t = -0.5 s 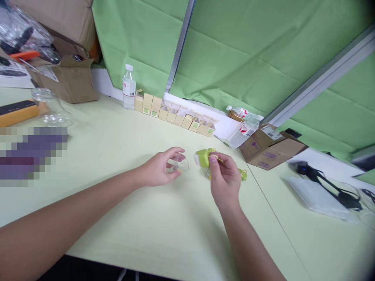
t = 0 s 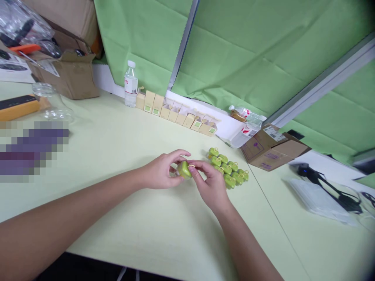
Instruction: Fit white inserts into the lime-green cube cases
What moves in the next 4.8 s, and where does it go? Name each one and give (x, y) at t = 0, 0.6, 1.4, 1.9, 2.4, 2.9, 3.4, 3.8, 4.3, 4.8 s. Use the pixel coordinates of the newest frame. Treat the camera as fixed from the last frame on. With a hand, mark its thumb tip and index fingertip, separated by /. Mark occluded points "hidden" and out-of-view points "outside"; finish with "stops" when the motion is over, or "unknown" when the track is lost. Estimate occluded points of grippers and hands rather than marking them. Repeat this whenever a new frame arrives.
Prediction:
lime-green cube case with white insert: (185, 169) (145, 132) (135, 122) stops
clear plastic cube cover: (177, 168) (143, 137) (134, 128) stops
lime-green cube case: hidden hidden (197, 168) (205, 163) (198, 164) (186, 176) (185, 176) (187, 170) (187, 176) (183, 173)
clear plastic cube cover: hidden hidden (193, 174) (171, 160) (161, 146) (157, 144) stops
white insert: hidden hidden hidden (199, 164) (193, 169) (180, 178) (181, 177) (182, 179) (184, 181) (187, 180)
left hand: (183, 179)/(192, 158) (146, 139)/(146, 131) (182, 179)/(191, 158) (177, 170)/(179, 157) (169, 154)/(172, 137) (176, 182)/(197, 176) (178, 179)/(197, 174) (179, 180)/(197, 177) (178, 179)/(200, 179) (179, 178)/(191, 173)
right hand: (191, 169)/(187, 166) (200, 164)/(199, 161) (202, 167)/(199, 167) (211, 158)/(207, 161) (196, 163)/(198, 162) (179, 178)/(178, 168) (180, 174)/(179, 172) (181, 177)/(181, 169) (184, 176)/(184, 173) (185, 178)/(181, 171)

